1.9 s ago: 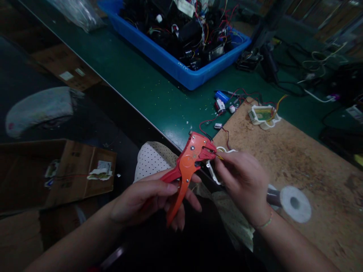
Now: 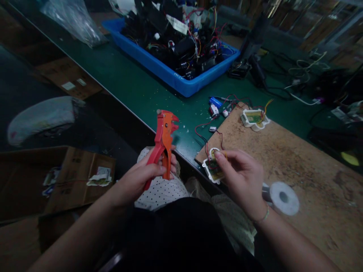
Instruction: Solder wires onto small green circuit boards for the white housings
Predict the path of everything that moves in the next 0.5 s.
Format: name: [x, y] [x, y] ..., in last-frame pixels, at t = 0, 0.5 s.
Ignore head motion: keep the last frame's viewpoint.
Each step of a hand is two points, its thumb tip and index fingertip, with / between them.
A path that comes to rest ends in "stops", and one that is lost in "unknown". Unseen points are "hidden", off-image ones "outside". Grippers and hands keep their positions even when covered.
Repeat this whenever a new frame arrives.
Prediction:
red and orange wire stripper: [164, 138] [164, 114]
left hand: [167, 169]/[174, 154] [171, 126]/[163, 111]
right hand: [217, 157]/[215, 158] [242, 152]/[243, 143]

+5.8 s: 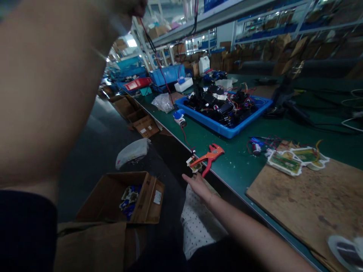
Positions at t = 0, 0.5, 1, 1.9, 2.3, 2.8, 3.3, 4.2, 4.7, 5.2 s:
red and orange wire stripper: [209, 157] [209, 157] [209, 157] [209, 157] [209, 157] [209, 157] [209, 157] [209, 157] [213, 155] [195, 159]
green circuit board in white housing: hidden hidden hidden [291, 193] [285, 198] [274, 193] [280, 198] [289, 201] [288, 199] [281, 198]
green circuit board in white housing: hidden [168, 145] [197, 139] stops

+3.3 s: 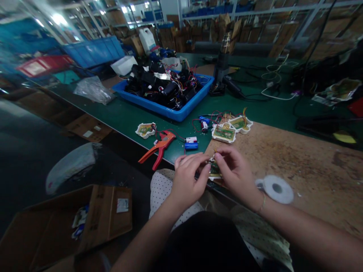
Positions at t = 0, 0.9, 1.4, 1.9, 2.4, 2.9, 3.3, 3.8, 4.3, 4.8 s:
red and orange wire stripper: [161, 145] [161, 145] [163, 143] [148, 152] [184, 176] [186, 178] [184, 178] [185, 177] [170, 173] [153, 153]
left hand: [208, 167]/[212, 161] [210, 166]/[216, 154] [173, 154]/[165, 136] [144, 165]/[140, 160] [179, 203]/[195, 196] [181, 197]/[191, 198] [181, 197]/[189, 201] [189, 195]/[188, 204] [175, 205]/[182, 183] [154, 166]/[146, 153]
right hand: [216, 156]/[215, 154] [216, 160]/[213, 157] [215, 160]/[213, 159] [214, 161]/[212, 159] [211, 165]/[207, 162] [210, 169]/[206, 166] [211, 171]/[206, 167] [210, 167]/[207, 166] [217, 157]/[214, 156] [207, 181]/[201, 171]

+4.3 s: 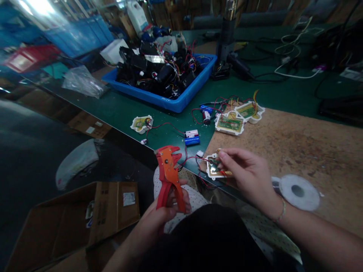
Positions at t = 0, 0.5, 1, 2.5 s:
red and orange wire stripper: [168, 173] [149, 150] [155, 140] [155, 140]
green circuit board in white housing: [218, 166] [221, 160] [242, 144] [242, 144]
green circuit board in white housing: [142, 124] [142, 124] [142, 124] [134, 106]
left hand: [174, 209]/[183, 184] [152, 164]/[142, 150] [138, 140]/[140, 135] [141, 109]/[126, 96]
right hand: [221, 155]/[218, 153] [210, 182]/[203, 170] [217, 169]/[214, 155] [193, 133]/[191, 128]

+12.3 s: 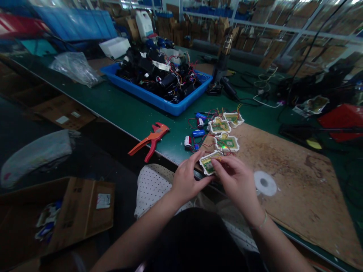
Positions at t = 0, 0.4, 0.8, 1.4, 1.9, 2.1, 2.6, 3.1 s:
green circuit board in white housing: [210, 163] [207, 166] [216, 154] [211, 155] [209, 157] [210, 156] stops
left hand: [213, 177]/[204, 153] [214, 177]/[208, 154] [215, 162]/[208, 156] [207, 158]/[195, 166] [201, 150]/[195, 164] [202, 151]/[197, 162] [205, 166]/[204, 159] [205, 161]/[207, 159]
right hand: [215, 163]/[213, 162] [213, 161]/[208, 153] unknown

